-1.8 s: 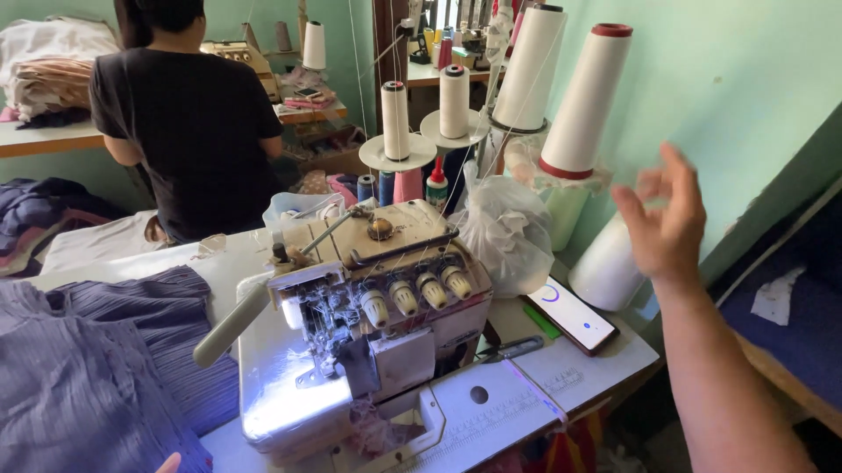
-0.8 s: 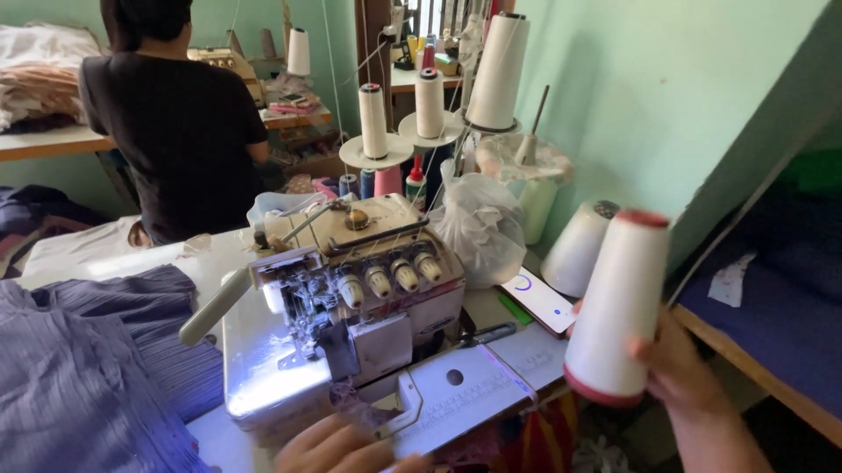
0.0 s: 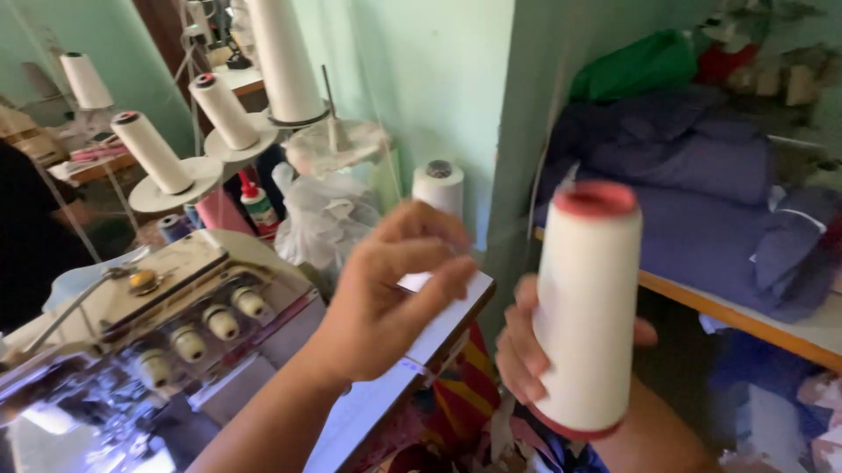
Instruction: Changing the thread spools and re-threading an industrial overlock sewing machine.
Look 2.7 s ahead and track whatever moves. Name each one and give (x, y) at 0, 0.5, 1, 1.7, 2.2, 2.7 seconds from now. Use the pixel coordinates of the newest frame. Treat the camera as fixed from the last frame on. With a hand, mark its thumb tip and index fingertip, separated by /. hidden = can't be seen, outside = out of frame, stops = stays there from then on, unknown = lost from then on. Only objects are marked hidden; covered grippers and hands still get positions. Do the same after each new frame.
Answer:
white thread cone with red core: (587, 310) hidden (473, 158) (424, 222) (376, 215) (162, 245)
left hand: (472, 267)/(464, 297) (512, 167)/(432, 163) (424, 128)/(395, 161) (215, 274)/(238, 243) (165, 285)/(182, 248) (104, 298)/(128, 258)
right hand: (652, 342)/(528, 309) (503, 267)/(463, 203) (485, 205)/(524, 134) (441, 237)/(472, 216) (417, 228)/(453, 206) (346, 260)/(343, 253)

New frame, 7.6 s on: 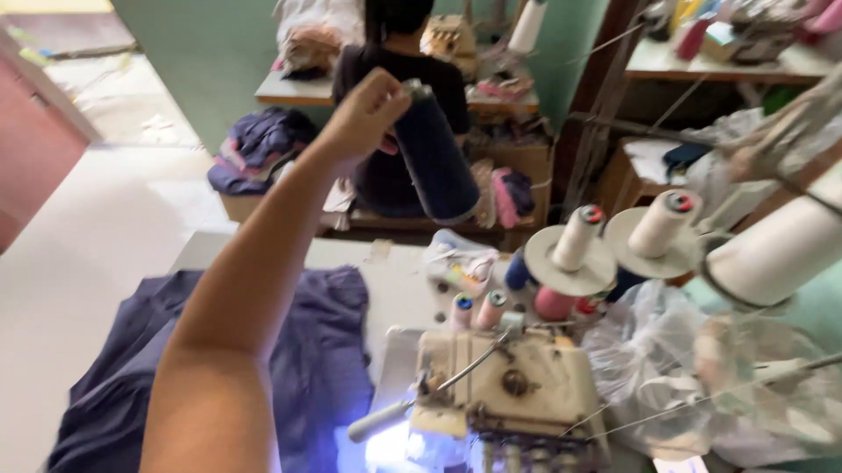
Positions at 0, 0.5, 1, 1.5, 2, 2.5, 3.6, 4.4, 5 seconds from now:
large navy thread cone: (435, 155) (255, 468) outside outside outside outside outside outside outside
left hand: (409, 96)/(400, 102) (210, 372)/(216, 379) outside outside outside outside outside outside outside

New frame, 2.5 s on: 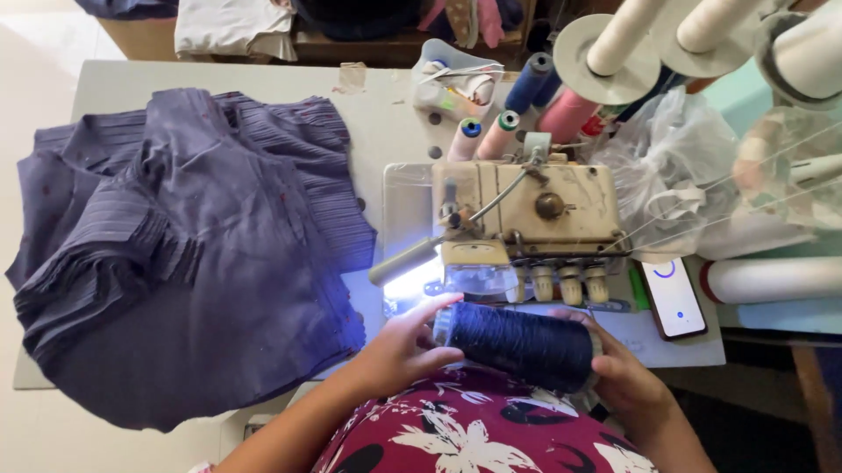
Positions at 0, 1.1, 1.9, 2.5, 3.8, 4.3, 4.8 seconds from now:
large navy thread cone: (517, 344) (364, 336) (359, 343) (367, 337) hidden outside outside
left hand: (458, 353)/(462, 299) (374, 342)/(370, 337) (391, 337)/(385, 337) (386, 329)/(379, 330) outside/(825, 316) outside outside
right hand: (598, 363)/(550, 320) (474, 337)/(461, 307) (442, 392)/(443, 309) (442, 386)/(442, 305) unknown

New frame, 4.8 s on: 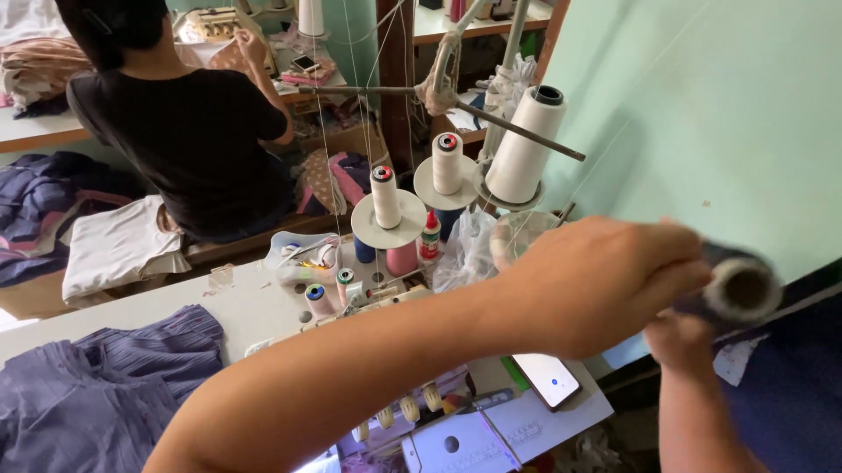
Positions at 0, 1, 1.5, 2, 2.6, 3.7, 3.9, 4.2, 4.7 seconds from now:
large navy thread cone: (717, 285) (604, 183) stops
left hand: (704, 267)/(685, 281) (574, 253)/(567, 267) (600, 248)/(591, 270) (615, 252)/(620, 267) (589, 339)/(582, 349) (656, 197)/(648, 206) (642, 228)/(644, 237) (645, 241)/(638, 255) (635, 214)/(628, 227)
right hand: (689, 270)/(676, 255) (584, 248)/(622, 169) outside/(830, 230) (840, 356)/outside (597, 288)/(574, 296) (653, 241)/(644, 249) (638, 258)/(629, 260) (666, 248)/(657, 257) (639, 249)/(632, 233)

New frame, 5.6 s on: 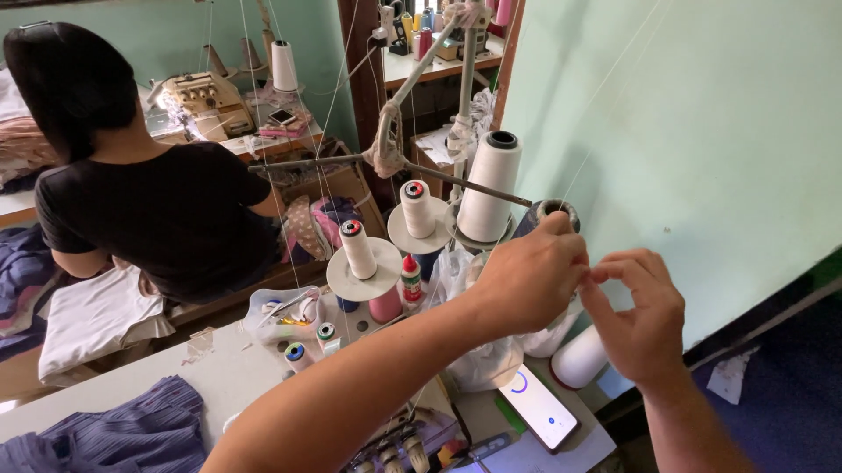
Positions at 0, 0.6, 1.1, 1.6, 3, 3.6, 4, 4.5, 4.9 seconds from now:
dark thread snips: (484, 447) (484, 447) (484, 447) (484, 447) (488, 464) (592, 333) (622, 331) (582, 130) (531, 141)
left hand: (581, 268)/(576, 273) (558, 280)/(570, 285) (548, 277)/(552, 283) (558, 268)/(548, 285) (538, 280)/(553, 296) (547, 296)/(558, 309) (561, 421)/(600, 403) outside/(354, 456) (243, 442)/(261, 419)
right hand: (587, 279)/(592, 285) (608, 318)/(588, 286) (612, 335)/(605, 331) (618, 336)/(613, 338) (498, 458)/(477, 457) (579, 337)/(573, 335) (611, 338)/(595, 303) (555, 140)/(553, 110) (498, 158)/(495, 141)

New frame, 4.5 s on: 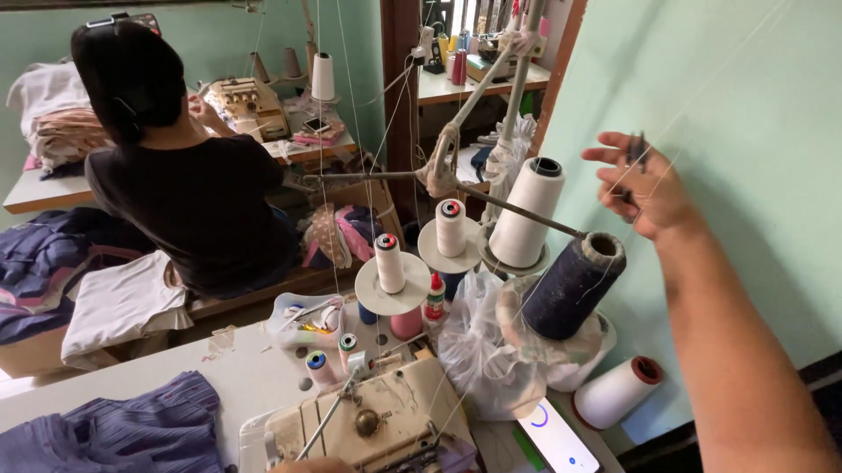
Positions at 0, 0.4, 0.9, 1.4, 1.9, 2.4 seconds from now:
white thread cone with black core: (526, 213) (521, 213) (695, 126) outside outside outside
dark thread snips: (631, 164) (568, 169) (566, 283) (563, 395) outside outside
left hand: outside/(381, 472) (288, 448)/(307, 427) (311, 472)/(349, 462) outside outside (548, 447)/(573, 425)
right hand: (602, 171)/(601, 142) (541, 184)/(539, 167) (755, 128)/(750, 146) outside outside outside

